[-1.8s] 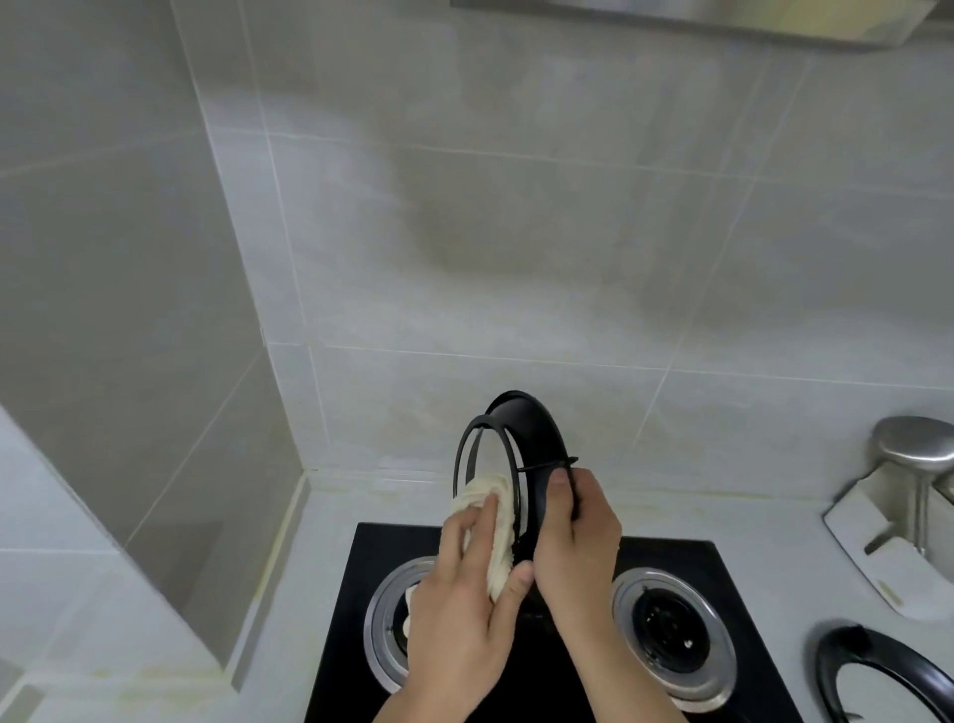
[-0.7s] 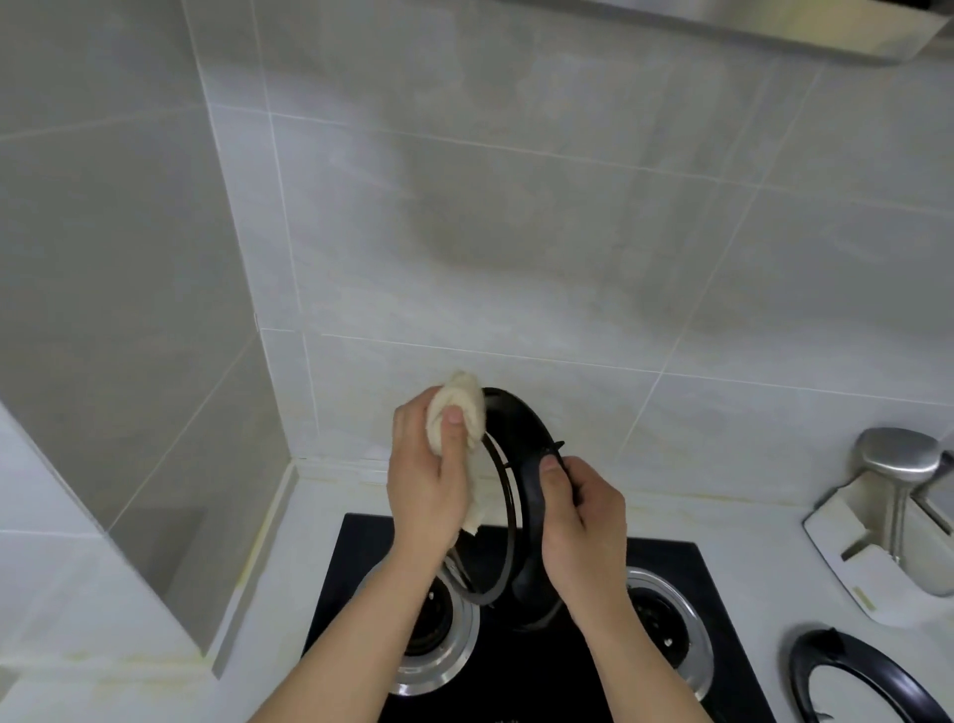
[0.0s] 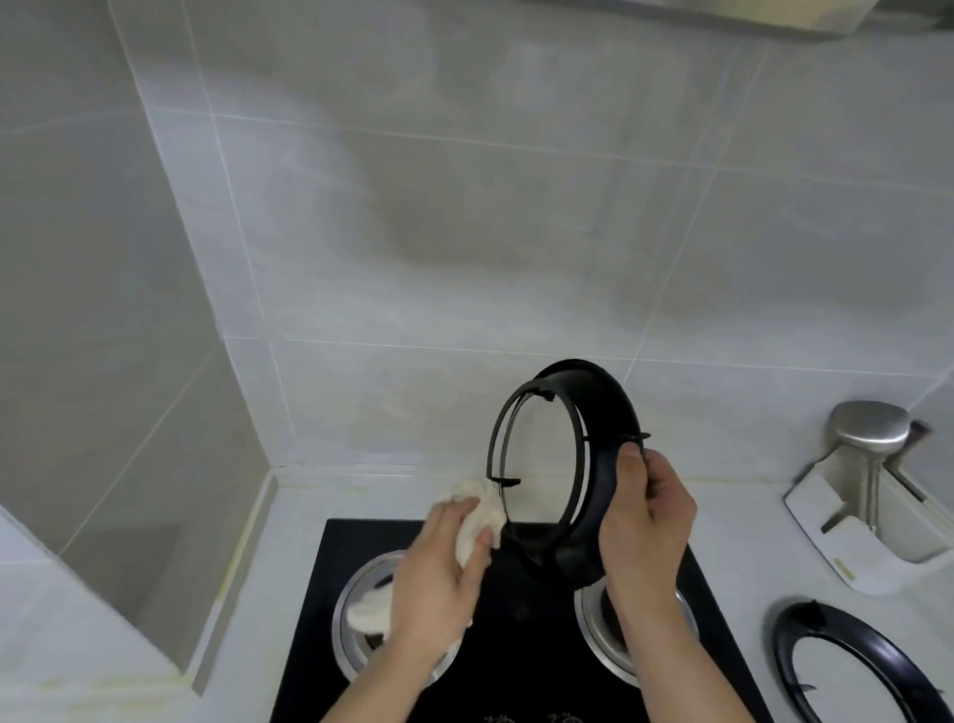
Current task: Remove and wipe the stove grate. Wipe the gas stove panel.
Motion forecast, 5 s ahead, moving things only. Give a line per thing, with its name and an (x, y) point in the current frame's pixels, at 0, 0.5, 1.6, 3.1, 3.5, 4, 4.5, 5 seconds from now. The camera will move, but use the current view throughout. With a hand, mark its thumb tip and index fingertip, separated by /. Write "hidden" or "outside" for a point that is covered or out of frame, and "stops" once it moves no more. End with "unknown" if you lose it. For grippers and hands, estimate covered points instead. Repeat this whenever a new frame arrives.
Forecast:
black round stove grate: (569, 471) (662, 534) (919, 688) (895, 703) stops
cream cleaning cloth: (455, 540) (651, 529) (816, 656) (682, 703) (688, 701) (715, 705) (711, 717) (702, 702)
left hand: (486, 528)/(481, 502) (665, 492)/(661, 484) (815, 586)/(812, 582) outside/(684, 706) outside/(708, 694) outside/(764, 714) outside outside/(760, 697)
right hand: (632, 447)/(624, 494) (736, 517)/(728, 554) outside/(914, 722) outside/(716, 706) outside/(772, 699) outside/(794, 704) stops

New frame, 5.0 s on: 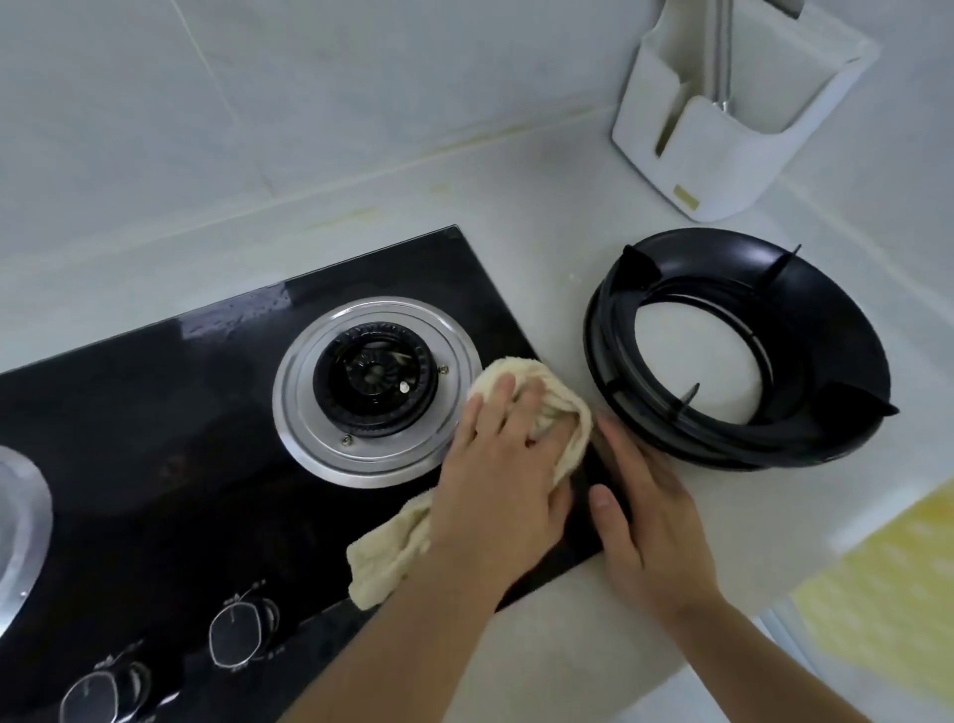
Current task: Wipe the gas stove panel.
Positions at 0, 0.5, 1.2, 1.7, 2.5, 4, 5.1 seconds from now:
cream cleaning cloth: (484, 462) (478, 456) (473, 349) (478, 276) (383, 333) (285, 428) (350, 372)
left hand: (562, 477)/(565, 417) (560, 466)/(560, 412) (535, 342)/(518, 299) (516, 305)/(497, 262) (369, 278)/(367, 265) (283, 374)/(302, 344) (461, 400)/(468, 390)
right hand: (600, 477)/(601, 413) (591, 477)/(593, 416) (570, 456)/(570, 389) (533, 400)/(543, 344) (499, 366)/(516, 327) (497, 371)/(516, 325) (514, 358)/(520, 324)

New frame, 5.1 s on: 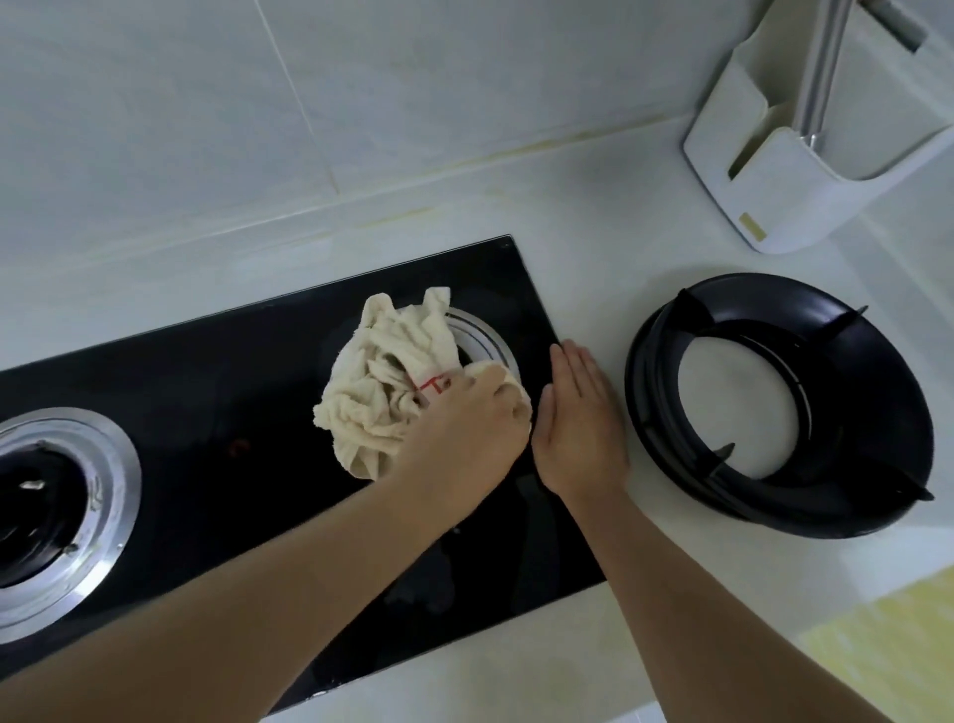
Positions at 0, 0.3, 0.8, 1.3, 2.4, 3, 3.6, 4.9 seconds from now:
cream cleaning cloth: (400, 388) (306, 453) (238, 414) (232, 426) (200, 386) (218, 481) (359, 539) (416, 544)
left hand: (500, 427)/(507, 415) (372, 519)/(399, 480) (342, 375)/(339, 358) (342, 409)/(334, 392) (278, 349)/(283, 310) (320, 479)/(338, 462) (472, 641)/(491, 600) (532, 645)/(546, 577)
right hand: (553, 385)/(562, 347) (550, 385)/(563, 344) (546, 388)/(562, 346) (546, 390)/(559, 348) (388, 570)/(395, 534) (398, 554)/(402, 516) (519, 593)/(495, 577) (595, 597)/(573, 548)

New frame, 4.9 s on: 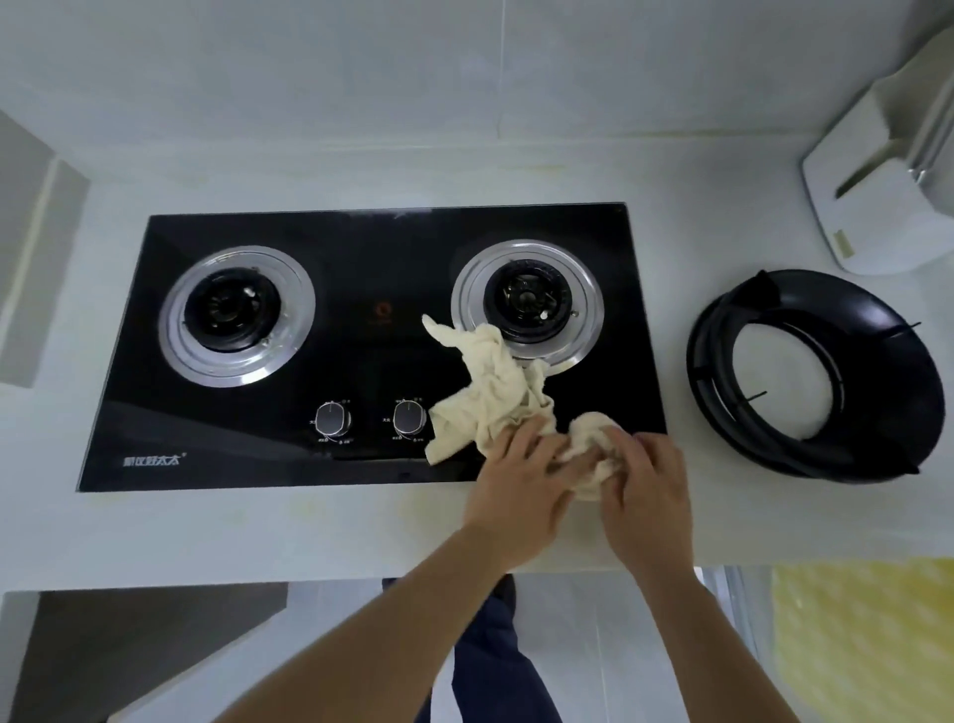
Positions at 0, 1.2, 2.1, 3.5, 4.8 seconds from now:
cream cleaning cloth: (499, 402) (139, 456) (227, 403) (304, 308) (248, 286)
left hand: (566, 492)/(589, 451) (195, 494)/(208, 454) (300, 415)/(323, 367) (301, 212)/(299, 182) (187, 282)/(218, 284)
right hand: (621, 477)/(615, 437) (233, 471)/(231, 461) (446, 381)/(446, 364) (441, 387)/(449, 388) (315, 281)/(342, 260)

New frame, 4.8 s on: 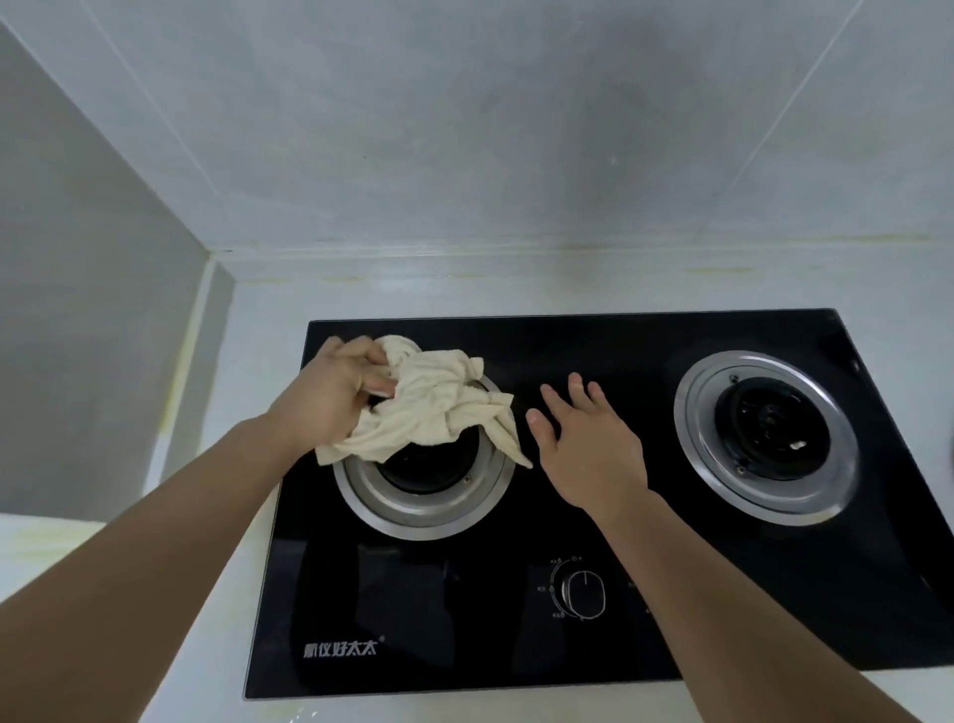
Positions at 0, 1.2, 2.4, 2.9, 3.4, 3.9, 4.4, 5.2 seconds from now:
cream cleaning cloth: (422, 402) (498, 559) (498, 486) (298, 387) (355, 364) (416, 387) (416, 370) (251, 477)
left hand: (354, 399)/(393, 402) (486, 513)/(493, 467) (497, 442)/(526, 399) (234, 272)/(261, 249) (481, 385)/(489, 371) (483, 474)/(486, 475) (483, 433)/(495, 425) (347, 481)/(338, 461)
right hand: (534, 407)/(545, 377) (533, 412)/(545, 382) (541, 428)/(547, 384) (540, 420)/(544, 382) (541, 422)/(547, 382) (548, 424)/(551, 386) stops

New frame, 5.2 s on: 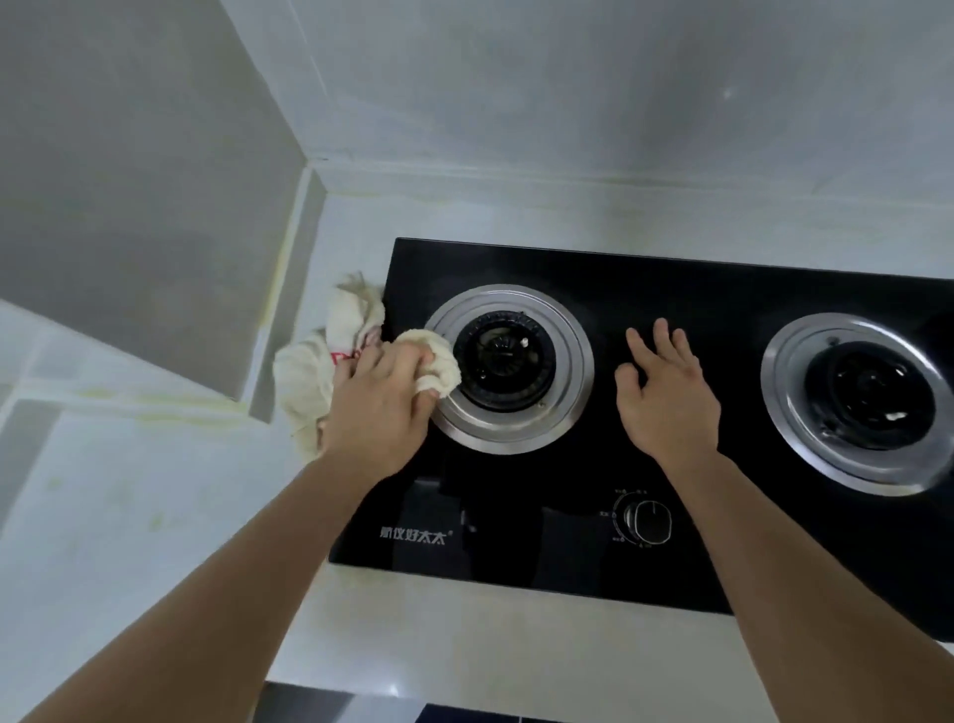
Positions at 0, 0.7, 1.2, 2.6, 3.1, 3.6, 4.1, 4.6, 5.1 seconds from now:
cream cleaning cloth: (343, 373) (343, 471) (491, 516) (492, 526) (592, 399) (629, 318) (639, 420) (854, 529) (891, 610)
left hand: (429, 389)/(419, 370) (425, 492)/(410, 460) (597, 569)/(582, 523) (580, 515)/(555, 480) (698, 411)/(691, 385) (729, 324)/(713, 299) (716, 467)/(719, 460) outside outside
right hand: (629, 363)/(634, 329) (652, 368)/(656, 338) (781, 557)/(779, 560) (818, 563)/(821, 507) (809, 559)/(805, 511) (819, 557)/(809, 502) (933, 615)/(911, 563) outside outside

